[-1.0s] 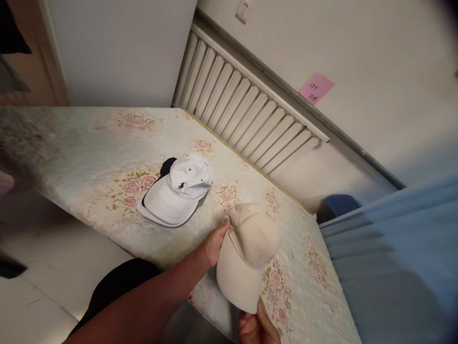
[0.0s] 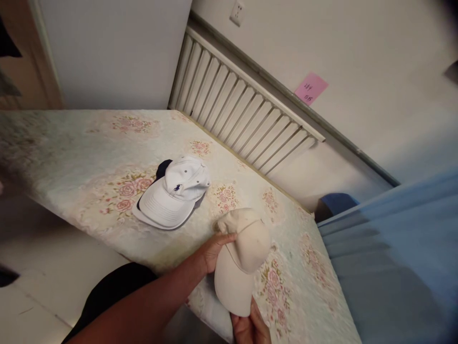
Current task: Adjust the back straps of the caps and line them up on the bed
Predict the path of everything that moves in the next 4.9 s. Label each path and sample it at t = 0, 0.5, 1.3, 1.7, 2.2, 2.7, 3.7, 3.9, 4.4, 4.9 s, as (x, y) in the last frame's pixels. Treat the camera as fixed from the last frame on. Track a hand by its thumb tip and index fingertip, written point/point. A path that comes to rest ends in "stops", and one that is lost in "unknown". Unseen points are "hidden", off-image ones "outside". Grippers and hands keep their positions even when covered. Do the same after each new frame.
beige baseball cap: (241, 258) (241, 257) (240, 257) (240, 257) (241, 257) (240, 258) (237, 277) (240, 286) (258, 305) (270, 309)
left hand: (236, 237)/(245, 236) (236, 235)/(243, 230) (236, 235)/(240, 229) (235, 235)/(240, 227) (232, 226)/(241, 226) (230, 224)/(241, 226) (224, 245)/(233, 241) (231, 264)/(235, 248) (248, 280)/(251, 264) (259, 285)/(260, 272)
right hand: (253, 302)/(246, 286) (252, 300)/(247, 284) (251, 300)/(247, 285) (252, 299)/(248, 284) (254, 301)/(250, 284) (254, 301)/(251, 284) (258, 325)/(253, 303) (264, 339)/(258, 313) outside/(279, 335) outside

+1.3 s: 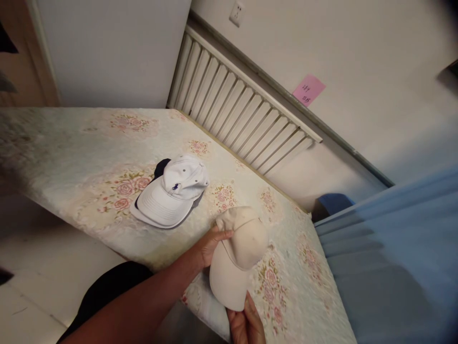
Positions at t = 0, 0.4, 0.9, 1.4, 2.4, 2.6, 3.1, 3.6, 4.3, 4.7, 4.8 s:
beige baseball cap: (237, 255) (237, 256) (238, 256) (238, 256) (234, 275) (237, 283) (254, 302) (266, 306) outside outside outside
left hand: (233, 234)/(237, 228) (232, 234)/(237, 226) (230, 224)/(239, 225) (227, 223)/(238, 225) (221, 244)/(231, 240) (228, 262)/(232, 246) (245, 277)/(248, 262) (255, 283)/(256, 270) (265, 313)/(268, 290) (258, 314)/(265, 301) (257, 313)/(266, 308)
right hand: (248, 298)/(244, 283) (248, 297)/(245, 282) (250, 298)/(247, 282) (251, 298)/(247, 282) (254, 322)/(249, 301) (260, 335)/(255, 310) outside/(275, 331) outside/(288, 341) outside outside outside

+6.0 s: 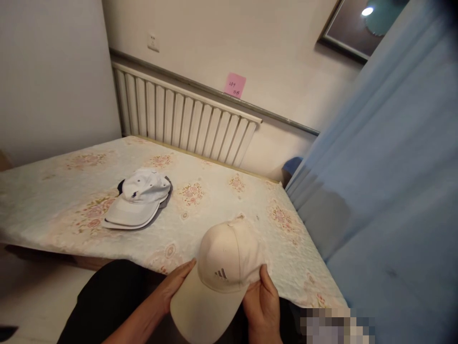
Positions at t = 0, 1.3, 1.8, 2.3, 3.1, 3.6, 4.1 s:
beige baseball cap: (218, 277) (225, 297) (224, 295) (218, 280) (215, 268) (214, 278) (209, 282)
left hand: (198, 261)/(208, 267) (202, 276)/(214, 276) (195, 276)/(210, 272) (194, 261)/(205, 265) (198, 260)/(207, 247) (198, 267)/(208, 250) (196, 263)/(208, 248)

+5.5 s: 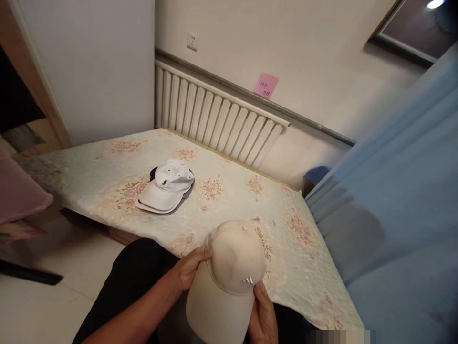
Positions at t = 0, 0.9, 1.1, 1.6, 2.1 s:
beige baseball cap: (227, 282) (227, 288) (228, 289) (231, 292) (234, 294)
left hand: (214, 255)/(223, 247) (209, 241)/(217, 238) (208, 239)/(218, 238) (210, 239)/(218, 235) (210, 236)/(220, 234)
right hand: (257, 279)/(252, 264) (257, 285)/(253, 266) (256, 285)/(251, 264) (260, 291)/(254, 266) (259, 301)/(257, 270)

